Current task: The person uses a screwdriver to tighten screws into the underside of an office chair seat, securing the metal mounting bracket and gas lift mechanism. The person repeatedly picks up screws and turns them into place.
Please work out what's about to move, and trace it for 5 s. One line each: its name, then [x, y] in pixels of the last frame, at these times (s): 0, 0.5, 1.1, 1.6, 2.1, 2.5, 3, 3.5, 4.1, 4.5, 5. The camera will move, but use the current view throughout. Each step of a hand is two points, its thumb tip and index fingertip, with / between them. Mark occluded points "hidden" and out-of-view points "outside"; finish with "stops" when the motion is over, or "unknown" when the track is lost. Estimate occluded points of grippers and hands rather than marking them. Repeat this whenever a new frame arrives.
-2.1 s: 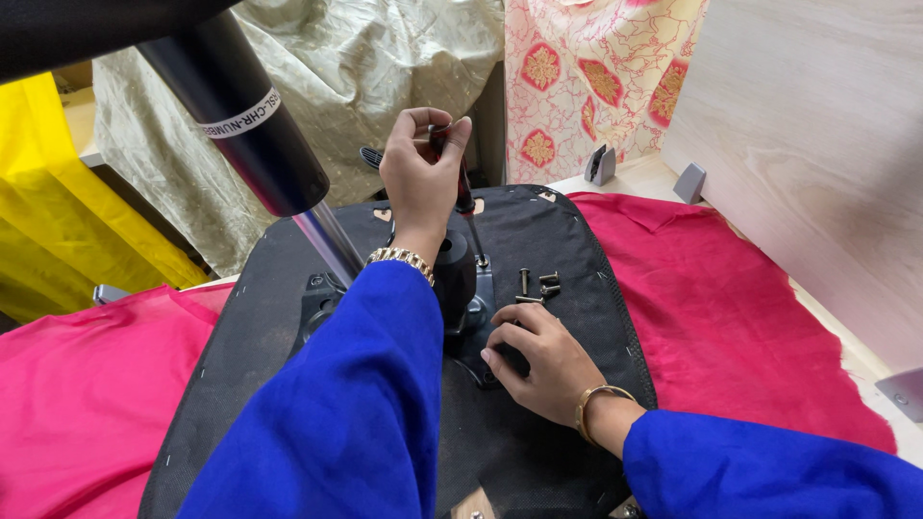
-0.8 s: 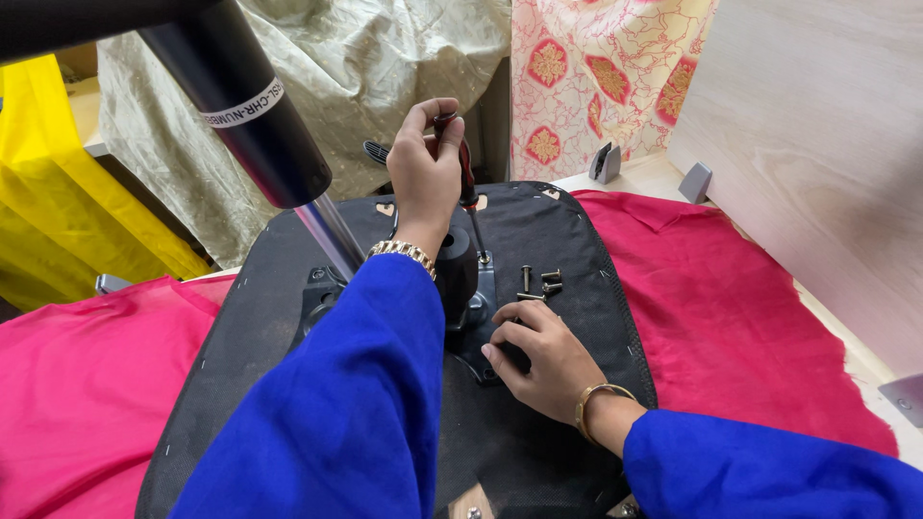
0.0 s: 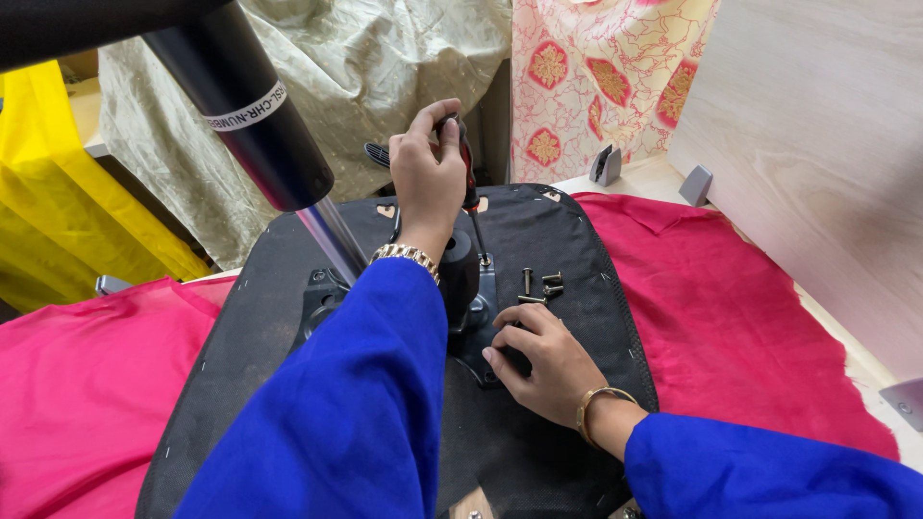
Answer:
left hand: [458, 119]/[455, 101] [454, 115]/[456, 104] [475, 116]/[463, 112] [445, 117]/[448, 109] [447, 139]/[444, 106] [480, 263]/[476, 253] [483, 221]/[476, 215] [493, 219]/[490, 214] [488, 224]/[483, 224] [509, 227]/[503, 204] [494, 266]/[474, 217]
right hand: [488, 354]/[500, 350] [489, 354]/[501, 350] [489, 353]/[501, 350] [492, 353]/[504, 351] [496, 352]/[506, 349] [508, 176]/[488, 133] [480, 246]/[476, 218] [519, 264]/[533, 240] [528, 260]/[541, 250] [591, 183]/[587, 189] [518, 316]/[535, 267]

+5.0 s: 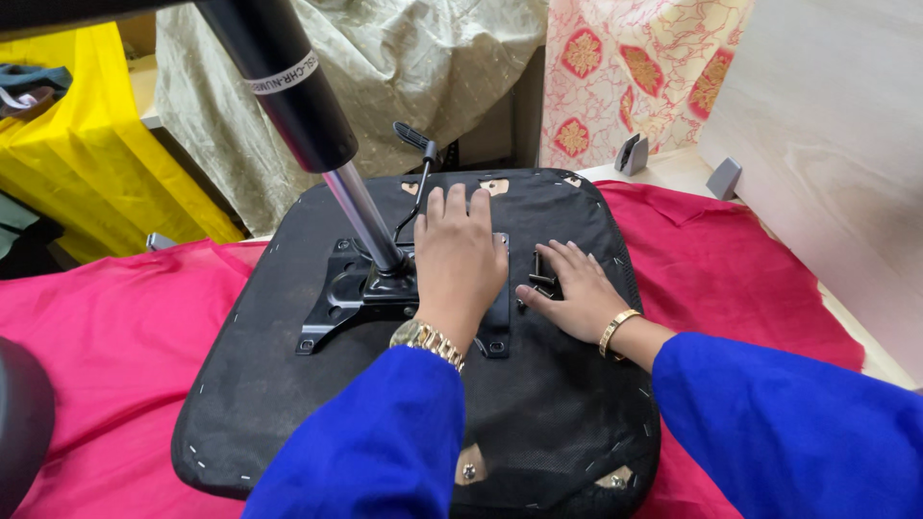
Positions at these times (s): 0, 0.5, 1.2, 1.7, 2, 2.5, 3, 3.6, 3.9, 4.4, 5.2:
dark grey plastic loop armrest: [23, 418] [23, 418] [23, 418] [23, 418] [23, 418] [23, 418] [23, 418] outside outside outside outside
left hand: [498, 238]/[481, 190] [464, 344]/[422, 294] [476, 334]/[487, 296] [469, 292]/[458, 310] [413, 320]/[408, 300] [232, 370]/[229, 353] [212, 421]/[192, 377] outside outside outside [215, 432]/[230, 395]
right hand: [520, 292]/[542, 246] [534, 293]/[534, 282] [550, 262]/[547, 259] [517, 263]/[530, 271] [467, 271]/[482, 277] [296, 334]/[313, 331] [211, 371]/[204, 363] [184, 418]/[188, 385] [201, 404]/[207, 379] [233, 394]/[228, 370] [271, 402]/[278, 381]

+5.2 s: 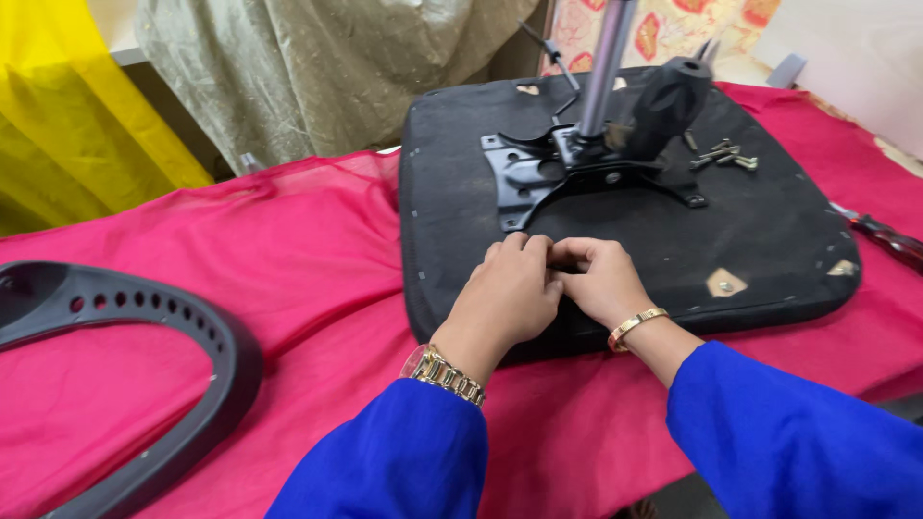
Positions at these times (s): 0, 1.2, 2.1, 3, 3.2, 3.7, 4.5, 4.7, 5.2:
red and black screwdriver: [887, 238] outside outside outside outside outside outside outside outside
left hand: [555, 282]/[544, 256] [788, 229]/[783, 167] [848, 169]/[840, 160] [663, 74]/[648, 90] [664, 69]/[652, 90] [670, 83]/[649, 27] [713, 36]/[691, 18] [714, 11]/outside [690, 33]/[662, 35]
right hand: [544, 276]/[540, 258] [859, 157]/[873, 150] outside outside outside outside outside outside outside

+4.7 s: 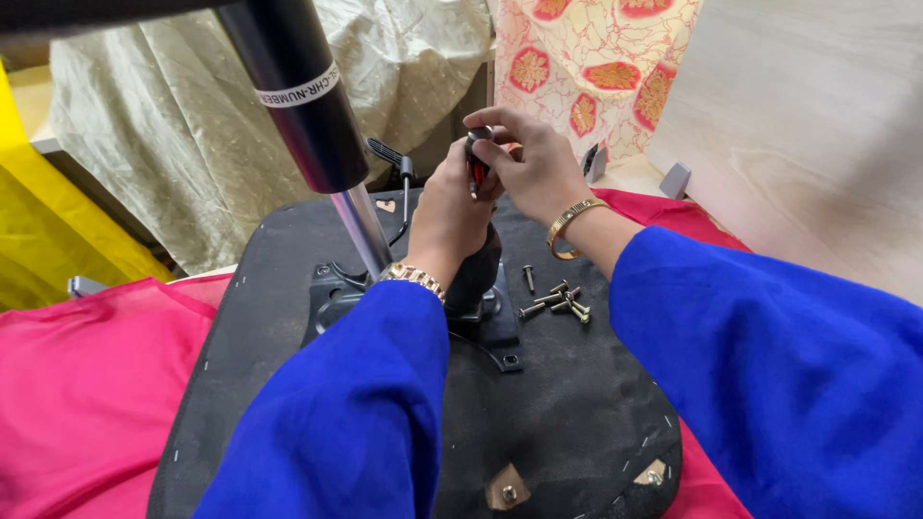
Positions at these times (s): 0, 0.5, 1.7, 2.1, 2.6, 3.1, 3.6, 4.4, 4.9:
red and black screwdriver: [476, 173] [491, 186] [494, 192] [491, 189] [488, 187] [486, 184] [491, 181] [494, 184] [500, 182]
left hand: [503, 178]/[478, 144] [494, 191]/[474, 188] [516, 188]/[486, 183] [517, 193]/[492, 188] [506, 192]/[480, 183] [503, 192]/[479, 185] [510, 198]/[484, 185] [516, 198]/[487, 194] [523, 199]/[495, 198]
right hand: [477, 151]/[474, 122] [482, 148]/[479, 131] [494, 171]/[486, 154] [485, 167]/[475, 156] [486, 173]/[470, 156] [483, 168]/[467, 148] [481, 160]/[477, 135] [492, 158]/[470, 146] [485, 158]/[505, 136]

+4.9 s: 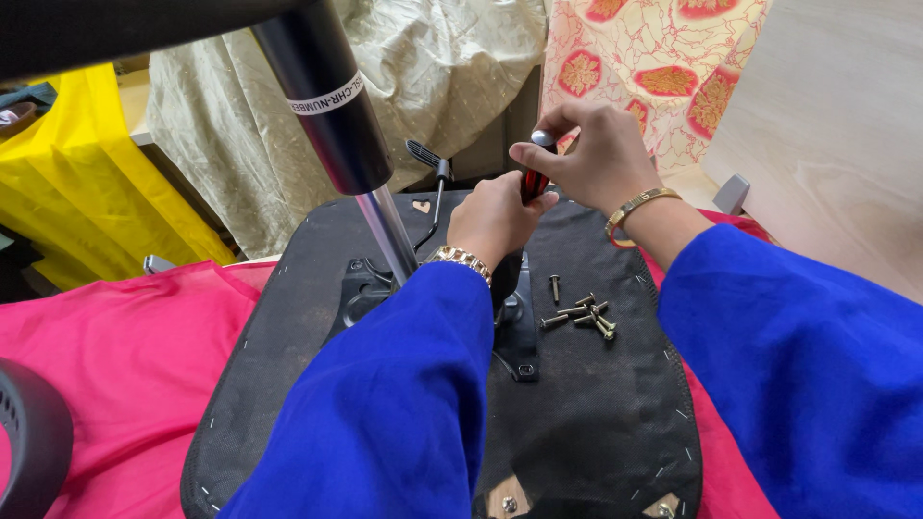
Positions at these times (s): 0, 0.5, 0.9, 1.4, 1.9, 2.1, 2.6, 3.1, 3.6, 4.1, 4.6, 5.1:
right hand: [518, 155]/[541, 134] [509, 149]/[532, 134] [526, 151]/[510, 133] [514, 155]/[518, 131] [516, 152]/[538, 133] [511, 154]/[537, 136] [513, 145]/[527, 126] [531, 154]/[517, 125] [519, 152]/[529, 131] [518, 141]/[526, 130] [523, 156]/[510, 142] [510, 147]/[515, 136]

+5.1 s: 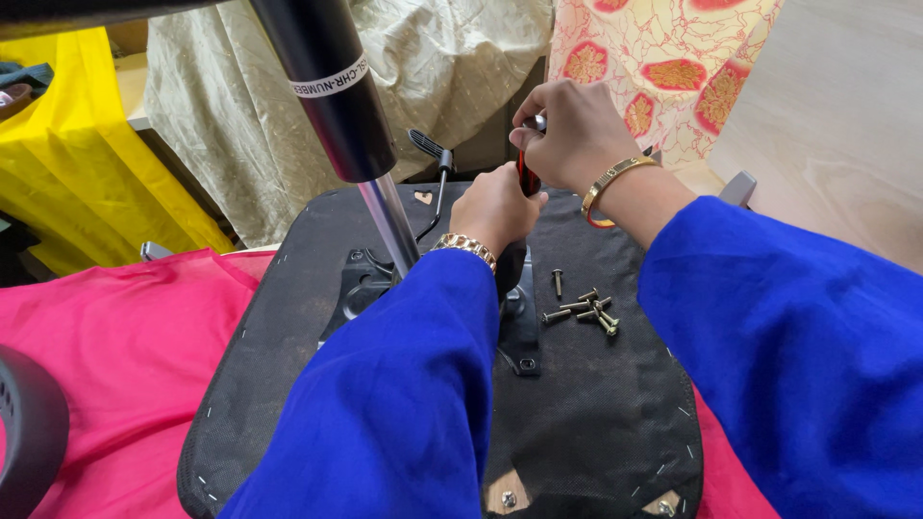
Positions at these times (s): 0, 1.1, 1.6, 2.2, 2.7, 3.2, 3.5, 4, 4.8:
left hand: [547, 199]/[525, 186] [551, 201]/[526, 186] [551, 184]/[534, 182] [559, 179]/[536, 191] [553, 176]/[522, 190] [537, 190]/[525, 188] [544, 184]/[517, 188] stops
right hand: [517, 137]/[522, 126] [529, 145]/[517, 128] [529, 134]/[529, 117] [538, 133]/[534, 121] [527, 138]/[519, 126] [521, 132]/[525, 124] [513, 130]/[524, 118] [518, 136]/[516, 120] [521, 130]/[518, 124]

